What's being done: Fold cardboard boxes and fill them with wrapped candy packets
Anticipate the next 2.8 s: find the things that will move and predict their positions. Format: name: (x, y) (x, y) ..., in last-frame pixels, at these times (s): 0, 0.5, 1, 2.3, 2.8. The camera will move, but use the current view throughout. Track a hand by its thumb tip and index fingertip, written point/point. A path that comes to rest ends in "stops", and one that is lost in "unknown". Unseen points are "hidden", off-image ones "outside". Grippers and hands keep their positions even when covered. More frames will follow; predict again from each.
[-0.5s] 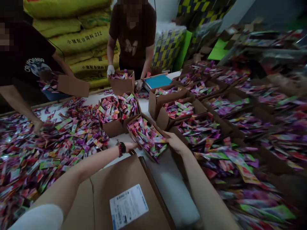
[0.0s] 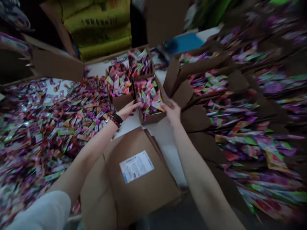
brown cardboard box: (150, 100) (156, 103) stops
brown cardboard box: (130, 178) (102, 208) hidden outside outside
left hand: (139, 106)/(138, 104) (88, 171)/(86, 160) outside outside outside
right hand: (163, 108)/(168, 103) (152, 173)/(159, 161) unknown

